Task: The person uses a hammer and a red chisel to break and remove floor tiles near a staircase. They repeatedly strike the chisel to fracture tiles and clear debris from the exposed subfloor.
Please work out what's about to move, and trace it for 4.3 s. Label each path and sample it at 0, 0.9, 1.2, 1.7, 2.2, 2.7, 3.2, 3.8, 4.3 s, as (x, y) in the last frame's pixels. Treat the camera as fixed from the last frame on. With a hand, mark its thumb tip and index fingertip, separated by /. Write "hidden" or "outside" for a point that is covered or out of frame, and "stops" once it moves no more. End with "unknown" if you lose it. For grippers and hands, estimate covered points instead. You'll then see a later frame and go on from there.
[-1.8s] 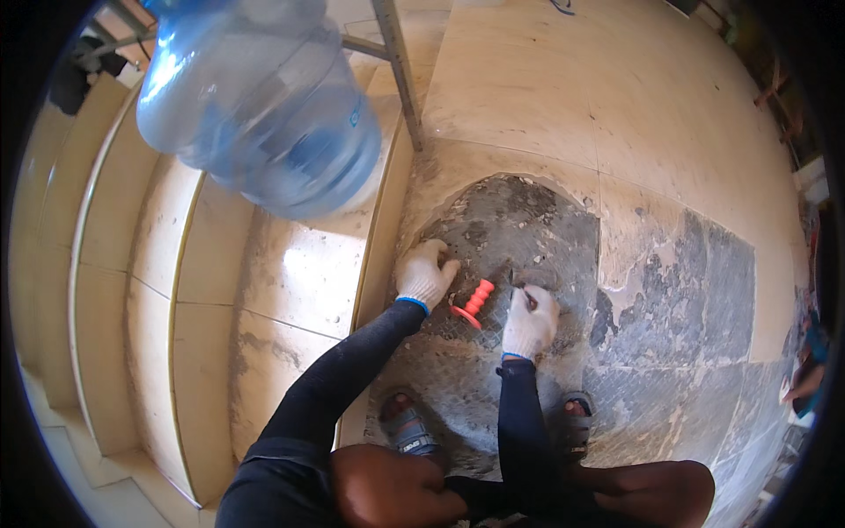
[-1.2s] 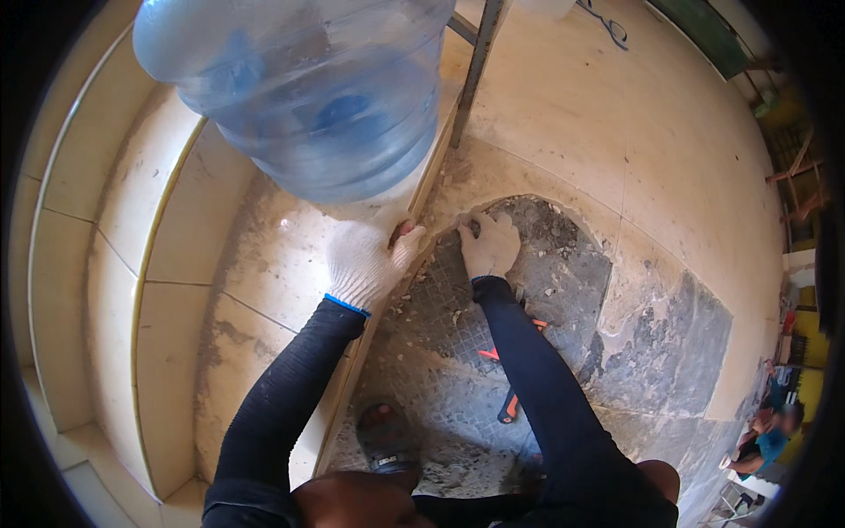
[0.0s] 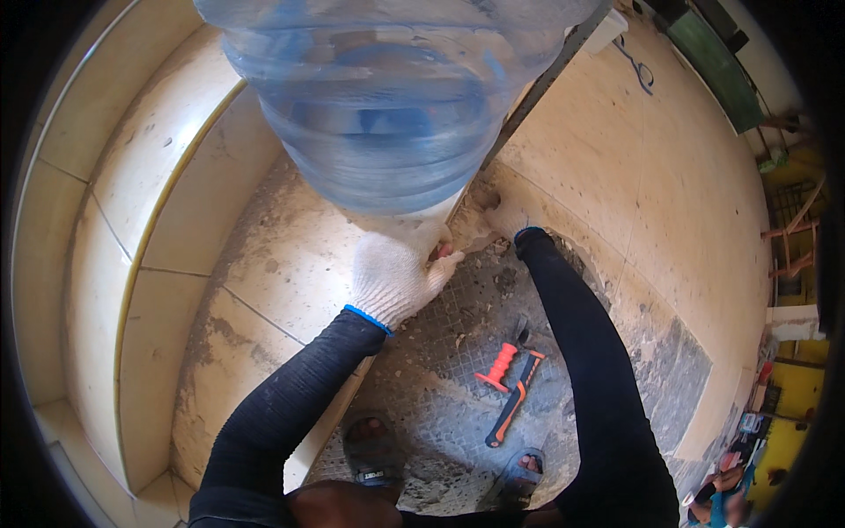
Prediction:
red chisel with hand guard: (503, 362) (503, 362) (503, 362) (503, 362) (503, 362) (505, 358) (501, 351) (489, 348) (525, 350)
orange and black hammer: (516, 396) (516, 396) (516, 396) (516, 396) (516, 396) (516, 396) (517, 390) (551, 416) (568, 413)
left hand: (454, 254)/(439, 246) (456, 255)/(440, 244) (455, 253)/(439, 243) (439, 248)/(433, 235) (431, 245)/(429, 234) (496, 354)/(468, 335) (498, 370)/(472, 356) (496, 366)/(485, 363) (528, 364)/(522, 364)
right hand: (488, 209)/(491, 190) (467, 219)/(473, 201) (466, 216)/(475, 202) (480, 223)/(482, 219) outside (542, 477)/(547, 471) (493, 403)/(507, 409) (540, 426)/(539, 432) (562, 433)/(569, 431)

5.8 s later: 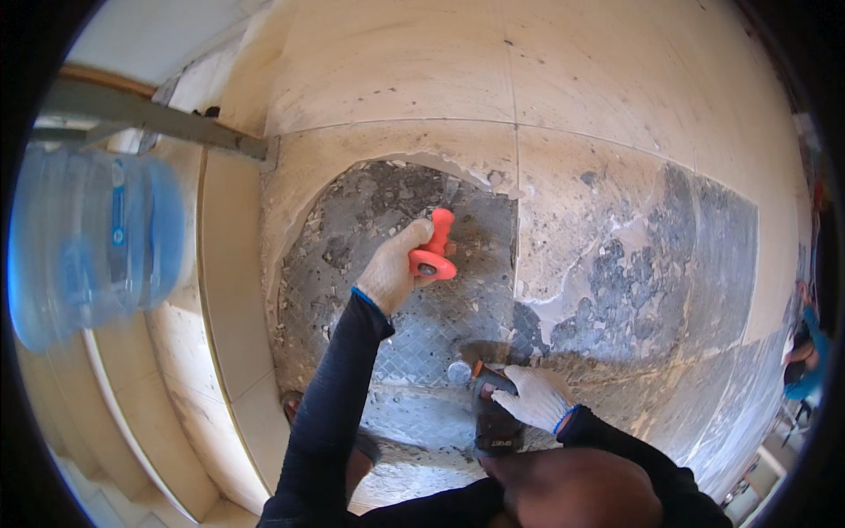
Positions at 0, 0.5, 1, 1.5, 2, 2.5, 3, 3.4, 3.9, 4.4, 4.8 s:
red chisel with hand guard: (437, 240) (415, 229) (418, 224) (420, 222) (419, 229) (419, 224) stops
orange and black hammer: (495, 380) (499, 377) (473, 370) (486, 298) (495, 291) (474, 340) (453, 365) (454, 360) (478, 282) (468, 304) (467, 294)
left hand: (425, 227)/(439, 226) (405, 214)/(420, 214) (407, 206)/(422, 207) (410, 213)/(423, 212) (421, 222)/(422, 225) (418, 223)/(417, 221) (409, 213)/(404, 211) (371, 187)/(370, 190) (334, 177)/(336, 173) (313, 184)/(325, 167) (326, 443)/(326, 429)
right hand: (495, 395)/(503, 380) (495, 391)/(507, 370) (462, 399)/(476, 356) (456, 314)/(480, 297) (459, 314)/(478, 291) (447, 355)/(461, 332) (444, 378)/(459, 353) (448, 363)/(459, 350) (442, 311)/(470, 296) (424, 315)/(446, 303) (419, 327)/(441, 313)

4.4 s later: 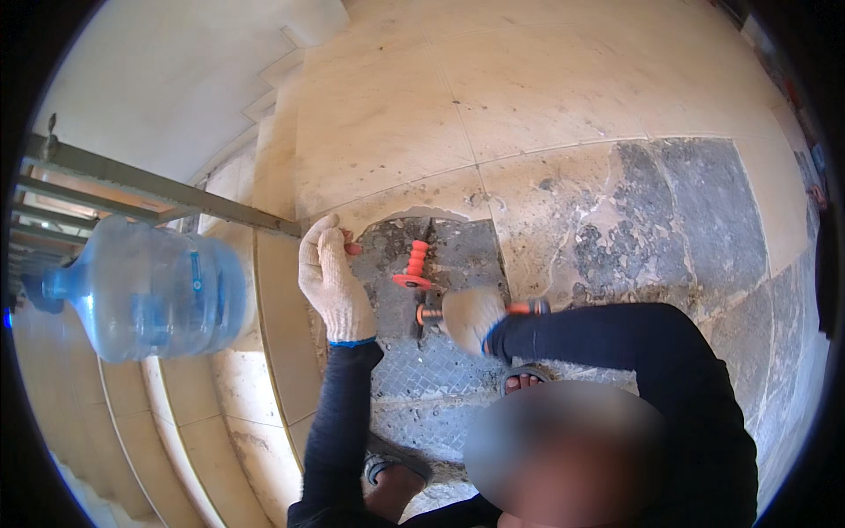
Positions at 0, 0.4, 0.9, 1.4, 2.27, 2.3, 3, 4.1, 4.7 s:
orange and black hammer: (473, 312) (471, 304) (465, 324) (471, 348) (464, 357) (466, 346) (479, 291) (432, 373) (460, 286)
left hand: (331, 228)/(338, 220) (364, 430)/(366, 423) (330, 393)/(347, 388) (341, 366)/(362, 364) (343, 334)/(357, 325) (345, 331)/(359, 323) stops
right hand: (440, 328)/(458, 317) (439, 340)/(456, 327) (437, 334)/(462, 327) (440, 362)/(465, 351) (437, 367)/(460, 347) (437, 368)/(460, 346) (443, 321)/(469, 304) (419, 393)/(438, 366) (424, 305)/(460, 295)

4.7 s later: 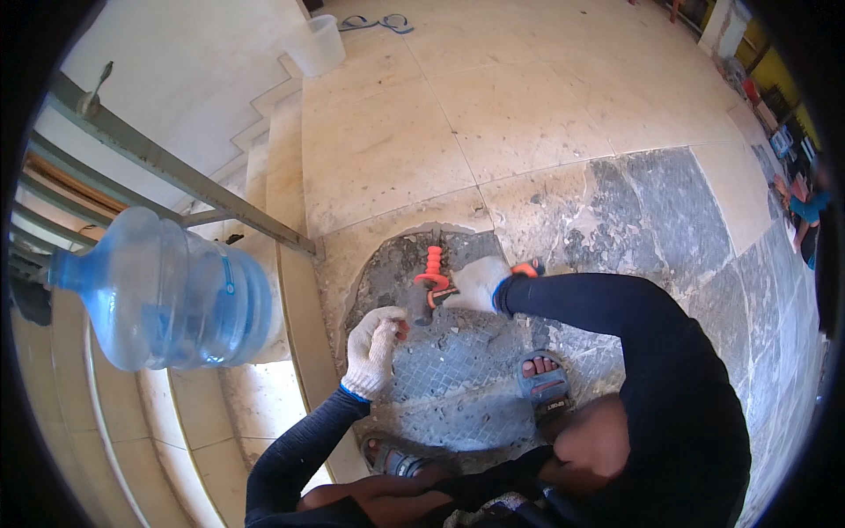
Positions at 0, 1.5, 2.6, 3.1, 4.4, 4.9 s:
orange and black hammer: (475, 286) (486, 312) (475, 336) (479, 320) (453, 348) (454, 342)
left hand: (388, 323)/(400, 316) (398, 333)/(412, 326) (397, 333)/(411, 327) (409, 338)/(425, 335) (405, 337)/(419, 332) (402, 344)/(417, 339)
right hand: (446, 304)/(474, 295) (470, 335)/(481, 325) (470, 353)/(480, 334) (466, 348)/(478, 330) (444, 366)/(454, 349) (447, 366)/(459, 349)

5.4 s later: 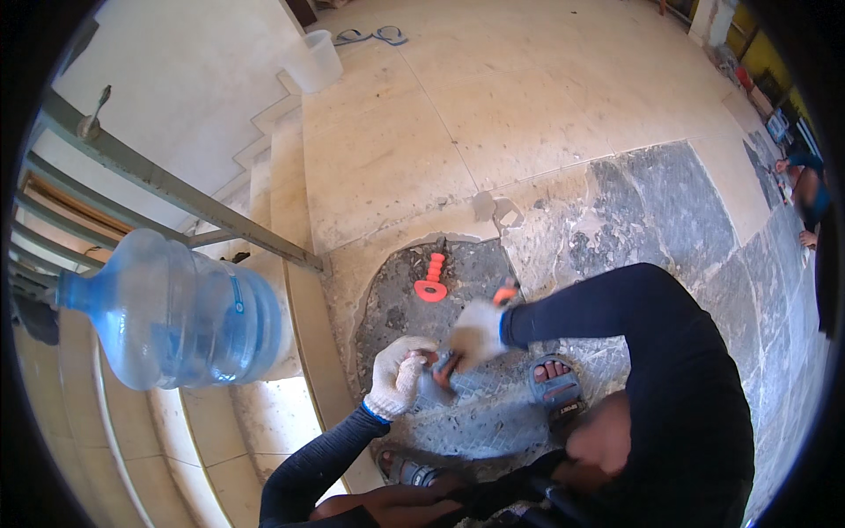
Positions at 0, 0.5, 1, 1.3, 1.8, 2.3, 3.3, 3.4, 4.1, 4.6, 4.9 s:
orange and black hammer: (471, 341) (475, 304) (507, 324) (509, 336) (516, 335) stops
left hand: (417, 354)/(431, 348) (416, 352)/(431, 345) (426, 355)/(428, 344) (425, 350)/(424, 339) (421, 358)/(420, 344) (397, 366)/(398, 353) (334, 330)/(333, 321) (332, 344)/(330, 334) (331, 351)/(329, 348) (333, 352)/(330, 349) (339, 355)/(333, 350)
right hand: (462, 368)/(473, 346) (452, 333)/(473, 314) (489, 346)/(503, 330) (501, 343)/(511, 325) (447, 228)/(455, 212) (429, 229)/(437, 219) (767, 387)/(768, 389) (736, 296)/(739, 297) (469, 211)/(488, 202) (628, 264)/(618, 259) (760, 408)/(766, 405)

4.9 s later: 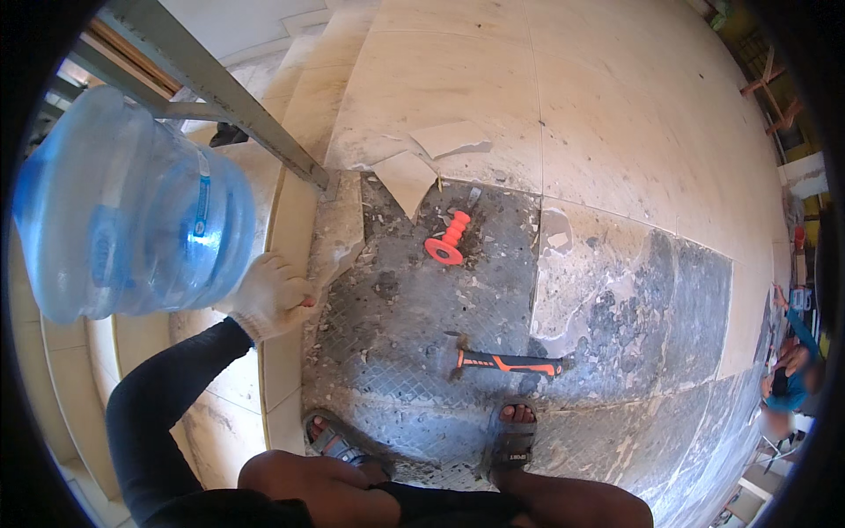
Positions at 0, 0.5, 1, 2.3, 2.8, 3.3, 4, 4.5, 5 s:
red chisel with hand guard: (453, 234) (453, 234) (453, 234) (453, 234) (453, 234) (453, 234) (453, 234) (453, 234) (460, 218)
orange and black hammer: (504, 363) (504, 363) (504, 363) (504, 363) (504, 363) (504, 363) (504, 363) (492, 362) (480, 381)
triangular beige tile shard: (405, 180) (405, 180) (405, 180) hidden (403, 178) (416, 211) hidden hidden hidden
left hand: (307, 308)/(303, 301) (308, 303)/(301, 299) (300, 306)/(299, 300) (298, 290)/(298, 275) (312, 303)/(304, 298) (312, 299)/(306, 295) (307, 293)/(298, 292) (319, 295)/(313, 283) (467, 233)/(459, 231)
right hand: (652, 523)/(657, 523) (505, 163)/(509, 159) (443, 136)/(448, 131) (529, 319)/(536, 309) (408, 184)/(434, 171) (415, 203)/(430, 196) outside (498, 376)/(507, 347) (482, 393)/(489, 380)

